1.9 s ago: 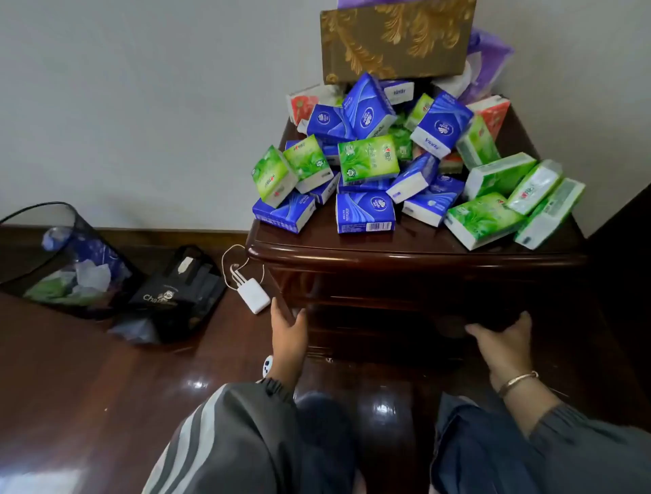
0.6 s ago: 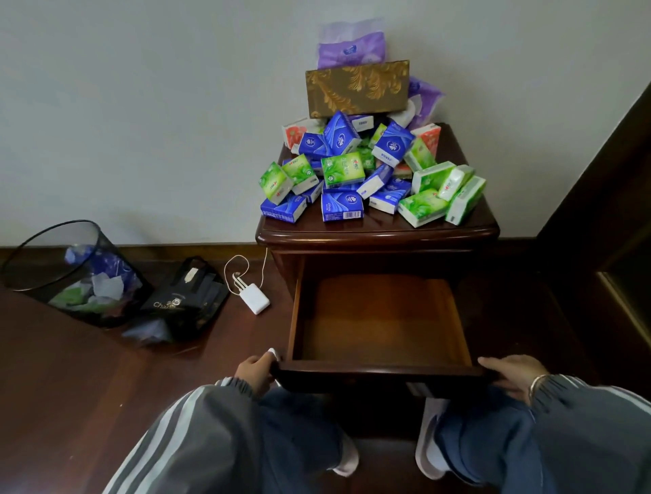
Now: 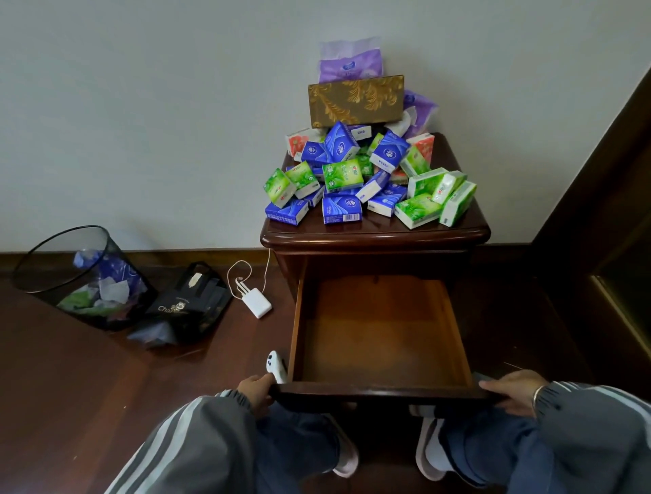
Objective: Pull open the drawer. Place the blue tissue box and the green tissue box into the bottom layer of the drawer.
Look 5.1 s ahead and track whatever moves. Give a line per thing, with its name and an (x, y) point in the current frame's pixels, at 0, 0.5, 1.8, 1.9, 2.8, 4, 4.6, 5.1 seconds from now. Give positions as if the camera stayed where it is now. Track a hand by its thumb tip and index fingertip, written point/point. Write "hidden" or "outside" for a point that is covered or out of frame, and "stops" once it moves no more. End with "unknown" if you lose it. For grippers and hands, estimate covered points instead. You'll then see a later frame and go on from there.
pair of green tissue packs: (292, 183) (292, 183) (292, 181) (290, 174) (299, 163) (234, 228) (235, 231) (239, 236)
left hand: (271, 384)/(274, 388) (273, 334)/(271, 338) (300, 188)/(270, 160) (299, 177)/(273, 151) (313, 173)/(285, 141) (252, 235)/(213, 209) (249, 236)/(213, 211) (250, 242)/(217, 216)
right hand: (479, 392)/(491, 390) (473, 343)/(481, 349) (421, 197)/(445, 173) (423, 199)/(447, 173) (421, 200)/(445, 174) (289, 221)/(294, 200) (293, 191)/(295, 180) (297, 191)/(296, 172)

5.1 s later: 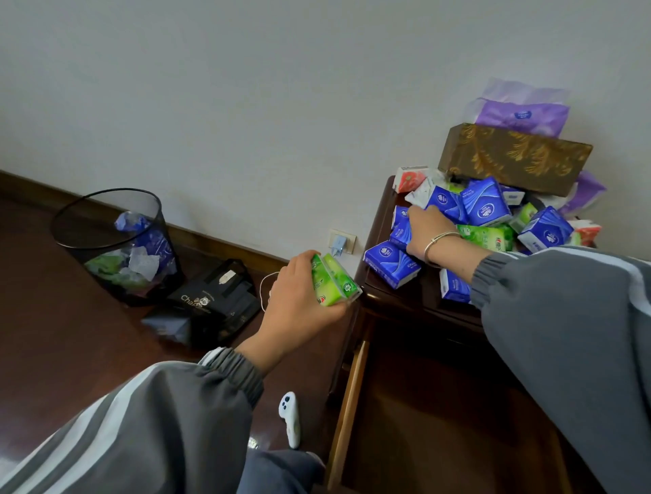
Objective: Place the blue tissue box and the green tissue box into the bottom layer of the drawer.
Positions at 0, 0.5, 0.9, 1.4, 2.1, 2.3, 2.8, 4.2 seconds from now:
pair of green tissue packs: (334, 281) (332, 285) (330, 286) (327, 298) (350, 388) (334, 397) (314, 385) (348, 408)
pair of blue tissue packs: (395, 256) (393, 263) (395, 260) (385, 258) (451, 393) (428, 456) (387, 458) (359, 461)
left hand: (351, 298)/(316, 248) (350, 307)/(316, 254) (349, 307)/(313, 254) (341, 321)/(312, 266) (366, 420)/(342, 354) (352, 422)/(320, 369) (333, 403)/(295, 361) (361, 435)/(338, 374)
right hand: (410, 243)/(413, 218) (421, 250)/(373, 242) (423, 243)/(389, 221) (376, 268)/(406, 236) (434, 419)/(459, 354) (417, 482)/(441, 438) (373, 479)/(404, 443) (368, 404)/(364, 401)

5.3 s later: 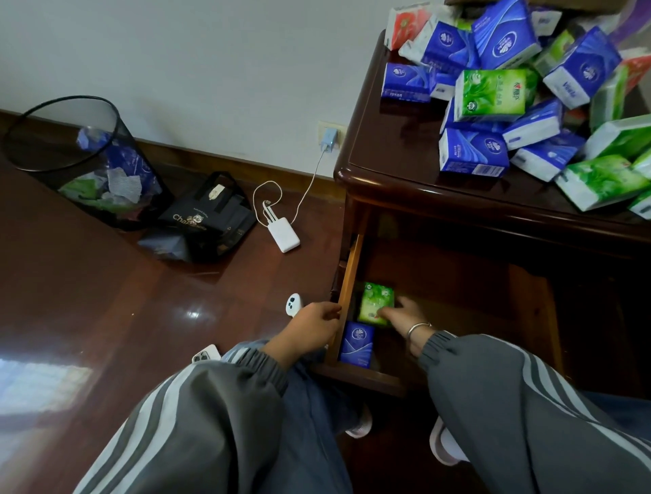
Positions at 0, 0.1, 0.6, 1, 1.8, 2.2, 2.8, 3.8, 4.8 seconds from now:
pair of green tissue packs: (376, 304) (365, 303) stops
pair of green tissue packs: (624, 141) (624, 141) (624, 141) (624, 141) (640, 143) (611, 146) outside (383, 139) (386, 140)
blue tissue pack: (533, 123) (533, 123) (533, 123) (533, 123) (533, 123) (533, 123) hidden (534, 129) (506, 185)
green tissue pack: (642, 204) (642, 204) (642, 204) (642, 204) outside outside outside outside outside
left hand: (336, 320)/(345, 308) (337, 321)/(346, 309) (330, 317)/(338, 303) (361, 210)/(367, 190) outside outside/(639, 100) outside (380, 123)/(392, 128) (375, 125)/(388, 131)
right hand: (378, 314)/(382, 302) (372, 318)/(373, 305) (412, 295)/(405, 278) outside (630, 197)/outside (629, 205)/outside (634, 203)/outside (518, 146)/(567, 82) (566, 128)/(564, 114)

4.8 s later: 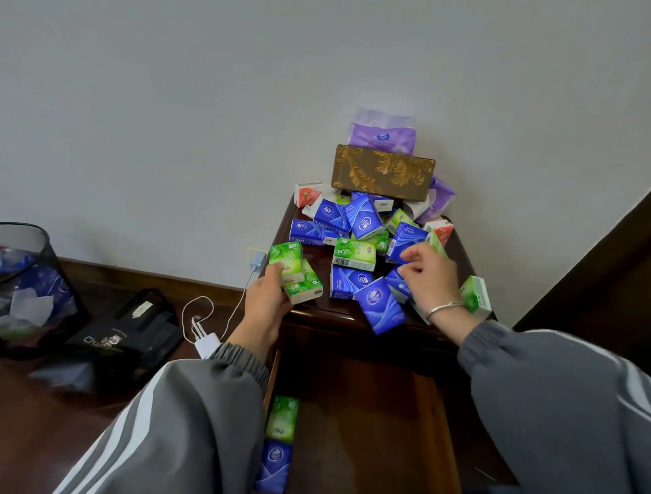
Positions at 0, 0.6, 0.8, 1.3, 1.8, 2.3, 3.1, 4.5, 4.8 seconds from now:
pair of green tissue packs: (295, 271) (294, 272) (295, 272) (292, 274) (239, 410) (246, 396) (247, 397) (253, 401) (253, 401)
blue tissue pack: (380, 306) (322, 467) stops
blue tissue pack: (350, 282) (350, 282) (350, 289) (359, 315) (346, 464) (331, 445) (323, 445) (325, 458) (322, 458)
left hand: (281, 266)/(291, 269) (281, 265)/(292, 268) (281, 266)/(291, 267) (279, 269)/(289, 268) (229, 404)/(247, 396) (236, 389)/(252, 381) (239, 388)/(253, 382) (247, 392)/(260, 389) (247, 392)/(260, 391)
right hand: (404, 269)/(401, 261) (345, 307)/(349, 275) (351, 314)/(354, 285) (358, 332)/(364, 289) (334, 474)/(343, 471) (308, 441)/(338, 444) (316, 467)/(324, 448) (321, 448)/(328, 437) (324, 444)/(331, 430)

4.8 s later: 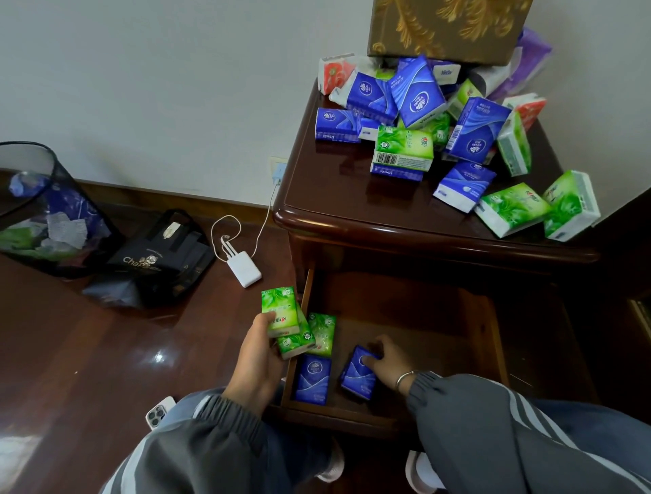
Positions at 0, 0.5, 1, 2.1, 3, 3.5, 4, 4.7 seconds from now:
pair of green tissue packs: (287, 321) (293, 321) (362, 353) (396, 375) (354, 339) (348, 339) stops
blue tissue pack: (357, 379) (343, 389) (348, 400) (348, 400) hidden hidden hidden hidden
blue tissue pack: (361, 371) (344, 383) stops
green tissue pack: (513, 209) (513, 209) (513, 209) (513, 209) (513, 209) (513, 209) (513, 209) (535, 203)
left hand: (280, 313)/(293, 310) (285, 312)/(300, 311) (355, 344)/(354, 339) (398, 363)/(402, 353) (299, 336)/(301, 336) (301, 337)/(304, 338) (428, 221)/(422, 213) (532, 221)/(513, 176)
right hand: (362, 357)/(369, 344) (345, 368)/(346, 353) (365, 322)/(364, 312) (385, 374)/(386, 351) (351, 334)/(359, 337) (372, 334)/(369, 339) (609, 203)/(627, 200) (588, 223)/(581, 221)

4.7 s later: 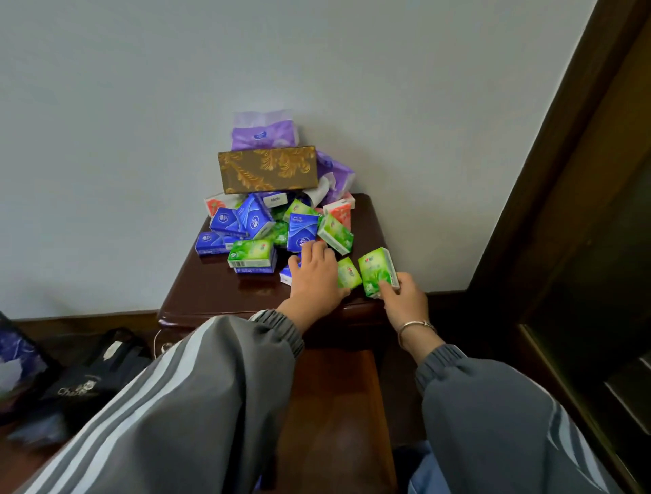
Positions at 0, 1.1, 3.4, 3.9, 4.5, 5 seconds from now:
green tissue pack: (378, 271) (200, 283) (201, 273) (201, 273) (192, 392) (184, 425)
green tissue pack: (346, 274) (210, 292) (213, 283) (212, 283) (209, 392) (198, 428)
blue tissue pack: (302, 231) (302, 231) (291, 259) (287, 262) (309, 422) (291, 458)
blue tissue pack: (288, 274) (295, 272) (286, 275) (286, 274) (284, 426) (284, 465)
left hand: (348, 287)/(328, 258) (215, 277)/(210, 277) (216, 271)/(203, 270) (216, 270)/(202, 270) (205, 381)/(224, 372) (199, 412)/(198, 405)
right hand: (383, 281)/(386, 279) (308, 273)/(312, 269) (289, 260)/(304, 259) (269, 266)/(296, 261) (295, 435)/(287, 414) (278, 472)/(289, 461)

